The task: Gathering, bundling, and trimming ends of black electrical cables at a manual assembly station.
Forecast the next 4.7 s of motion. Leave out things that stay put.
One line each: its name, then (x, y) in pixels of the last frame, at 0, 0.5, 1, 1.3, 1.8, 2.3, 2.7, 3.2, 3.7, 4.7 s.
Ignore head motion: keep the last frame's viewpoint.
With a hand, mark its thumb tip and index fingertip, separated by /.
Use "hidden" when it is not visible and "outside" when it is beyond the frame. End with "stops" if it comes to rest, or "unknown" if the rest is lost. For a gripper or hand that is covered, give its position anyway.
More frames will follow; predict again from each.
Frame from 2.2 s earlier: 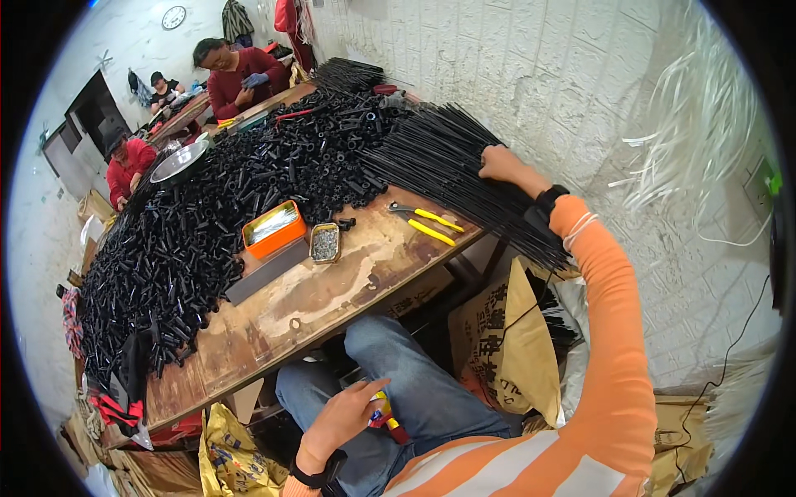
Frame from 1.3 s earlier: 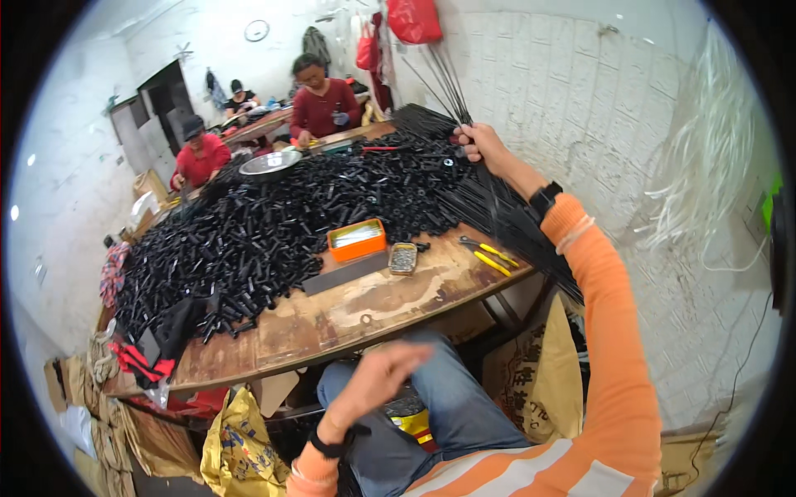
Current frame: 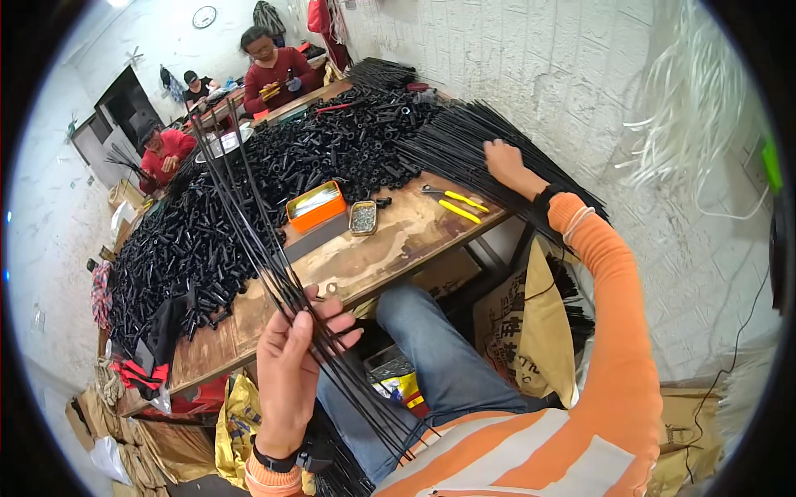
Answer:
bundle of thin black ribs: (291, 298) (300, 296) (269, 317) (295, 308) (293, 300) (273, 301) (309, 294) (306, 280) (287, 263) (284, 260)
single thin black rib: (498, 155) (435, 81) (271, 299) hidden hidden hidden hidden hidden hidden hidden
left hand: (301, 314)/(316, 295) (309, 300)/(319, 284) (281, 316)/(288, 303) (269, 297)/(307, 282) (289, 301)/(315, 290) (262, 298)/(310, 283) (258, 264)/(277, 255) (299, 306)/(298, 289) (293, 296)/(287, 273) (296, 296)/(273, 261)
right hand: (485, 159)/(485, 157) (453, 100)/(445, 85) (282, 303)/(282, 285) (237, 202)/(228, 218) (259, 248)/(244, 251) (275, 295)/(268, 291) (322, 334)/(313, 333) (332, 321)/(317, 316) (332, 273)/(324, 268) (314, 202)/(312, 199)

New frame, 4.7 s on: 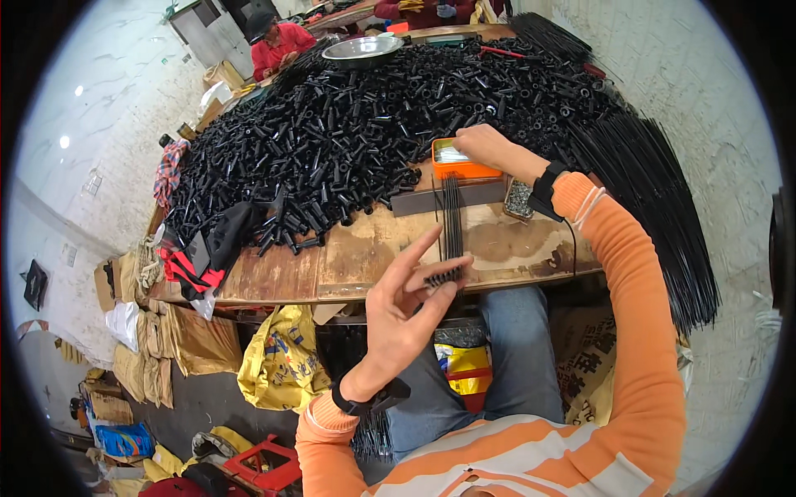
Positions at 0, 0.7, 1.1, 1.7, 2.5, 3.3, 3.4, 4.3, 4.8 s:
bundle of thin black ribs: (451, 236) (444, 255) (445, 258) (446, 258) (440, 260) (443, 261) (445, 258) (454, 242) (452, 252)
thin silver wire: (458, 144) (459, 245) (458, 246) (461, 246) (455, 246) (461, 250) (455, 250) (461, 290) (456, 323)
thin silver wire: hidden hidden hidden hidden hidden hidden hidden (460, 150) (462, 166)
left hand: (451, 289)/(433, 229) (446, 263)/(448, 237) (443, 258)/(448, 237) (440, 266)/(449, 240) (436, 263)/(444, 239) (445, 265)/(456, 242) unknown
right hand: (465, 149)/(464, 145) (509, 261)/(462, 243) (511, 271)/(463, 243) (516, 253)/(490, 234) (501, 257)/(482, 238) (519, 260)/(490, 239) (514, 260)/(484, 239) (465, 153)/(464, 148) (474, 171)/(465, 163)

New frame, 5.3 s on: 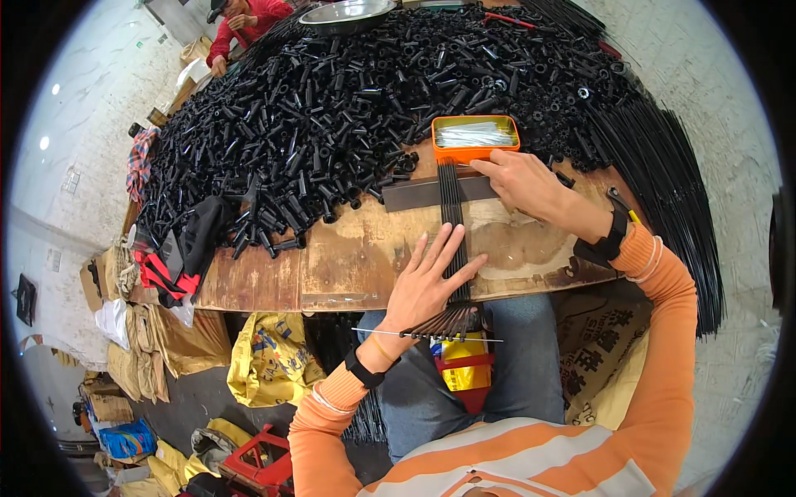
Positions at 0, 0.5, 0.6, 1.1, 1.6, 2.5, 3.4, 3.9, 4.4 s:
bundle of thin black ribs: (455, 251) (454, 252) (455, 253) (455, 252) (456, 253) (459, 303) (457, 311) (458, 310) hidden
thin silver wire: (429, 334) (429, 334) (430, 334) (427, 333) (425, 334) (459, 442) (439, 467) (453, 462) hidden
thin silver wire: (464, 165) (459, 166) (459, 164) (458, 164) (455, 163) (461, 127) (452, 179) stops
left hand: (475, 303)/(483, 254) (473, 303)/(484, 254) (474, 304)/(485, 254) (476, 305)/(487, 253) (476, 305)/(490, 254) (443, 301)/(485, 268) stops
right hand: (497, 178)/(477, 161) (495, 176)/(474, 162) (495, 176)/(474, 162) (491, 173)/(478, 167) (473, 164)/(469, 158) (473, 128)/(471, 125) (483, 177)/(464, 170) (483, 174)/(461, 169) (474, 174)/(462, 170)

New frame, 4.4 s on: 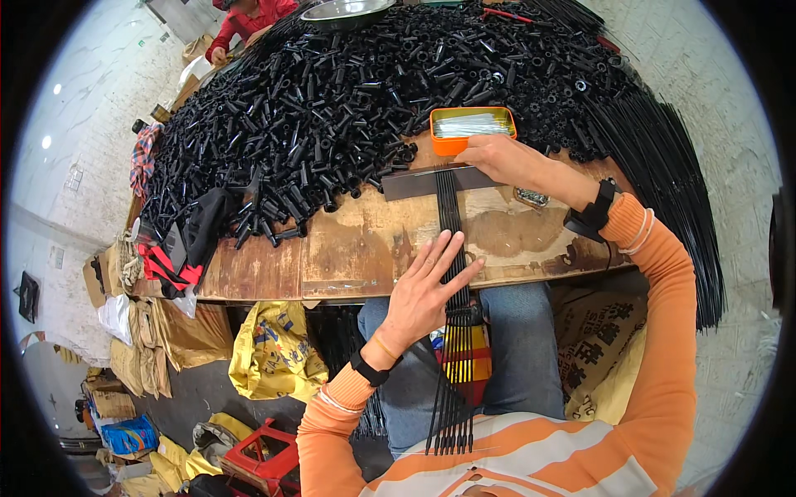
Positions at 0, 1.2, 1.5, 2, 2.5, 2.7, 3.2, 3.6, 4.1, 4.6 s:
bundle of thin black ribs: hidden (460, 302) (461, 293) (471, 228) (467, 329) (477, 322) (487, 313) (482, 331) (476, 305) (479, 302)
thin silver wire: hidden (476, 438) (460, 428) hidden hidden hidden hidden hidden hidden hidden
right hand: (473, 164)/(460, 160) (477, 159)/(476, 158) (471, 167)/(458, 149) (476, 302)/(459, 296) (525, 348)/(536, 306) (475, 328)/(483, 311) (483, 337)/(472, 354) (482, 332)/(470, 329) (468, 303)/(463, 301) (470, 300)/(465, 298)

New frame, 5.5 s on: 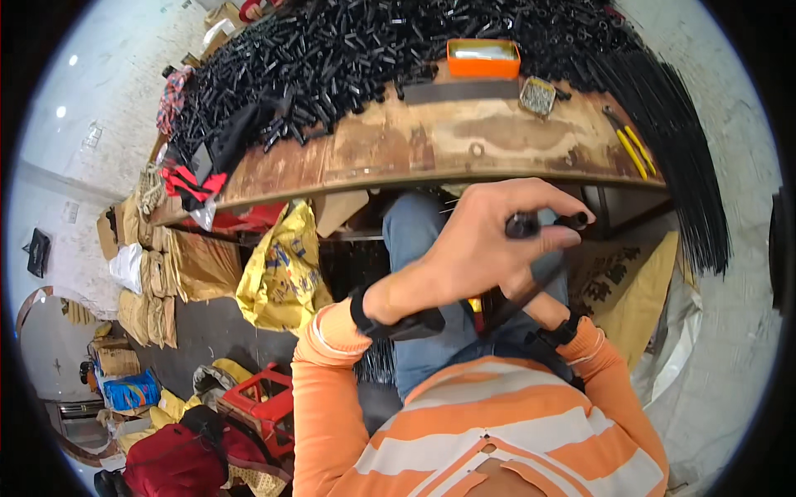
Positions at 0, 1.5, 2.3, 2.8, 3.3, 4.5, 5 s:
bundle of thin black ribs: (520, 298) (490, 316) (490, 316) (490, 317) (488, 317) (494, 322) (497, 326)
black plastic runner tube: (570, 221) (444, 220) (444, 217) (445, 220) (445, 220) (446, 228) (445, 227)
black plastic flanged cap: (522, 225) (415, 234) (410, 234) (413, 235) (413, 237) (406, 251) (413, 253)
left hand: (547, 209)/(556, 193) (436, 222)/(446, 218) (439, 222)/(440, 206) (442, 226)/(445, 224) (442, 229)/(448, 221) (448, 246)/(448, 226) (442, 245)/(448, 228)
right hand: (474, 242)/(472, 235) (469, 264)/(466, 259) (470, 262)/(465, 257) (470, 262)/(465, 255) (466, 262)/(463, 257) stops

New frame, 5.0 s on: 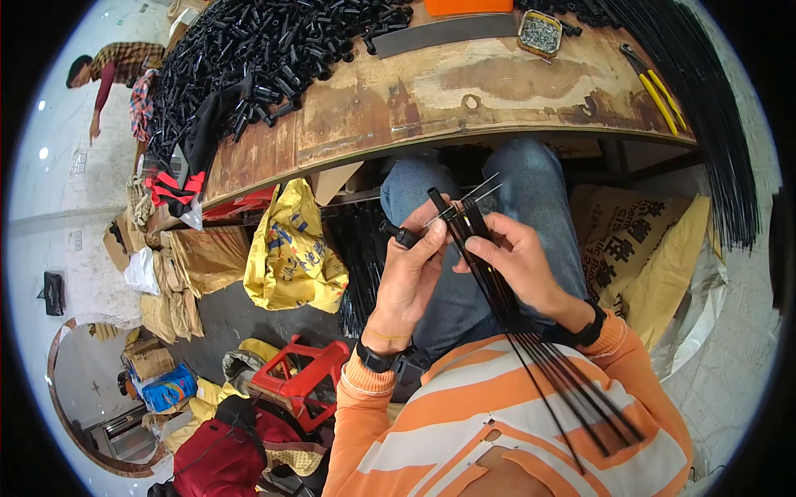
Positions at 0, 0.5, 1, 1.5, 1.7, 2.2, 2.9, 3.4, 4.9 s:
black plastic flanged cap: (404, 237) (405, 239) (382, 181) (420, 182) (419, 179) (417, 177) (421, 176) (425, 175) (419, 178)
left hand: (437, 225)/(444, 200) (431, 228)/(449, 216) (398, 162)/(430, 144) (430, 202)/(427, 173) (428, 196)/(426, 171) (427, 192)/(423, 178) (429, 193)/(426, 166) (429, 191)/(432, 164) (437, 225)/(401, 189)
right hand: (472, 242)/(465, 237) (471, 244)/(459, 238) (465, 245)/(451, 239) (466, 245)/(447, 226) (466, 243)/(449, 222) (467, 243)/(451, 227) (469, 241)/(459, 236) (471, 237)/(461, 234) (467, 242)/(448, 218)

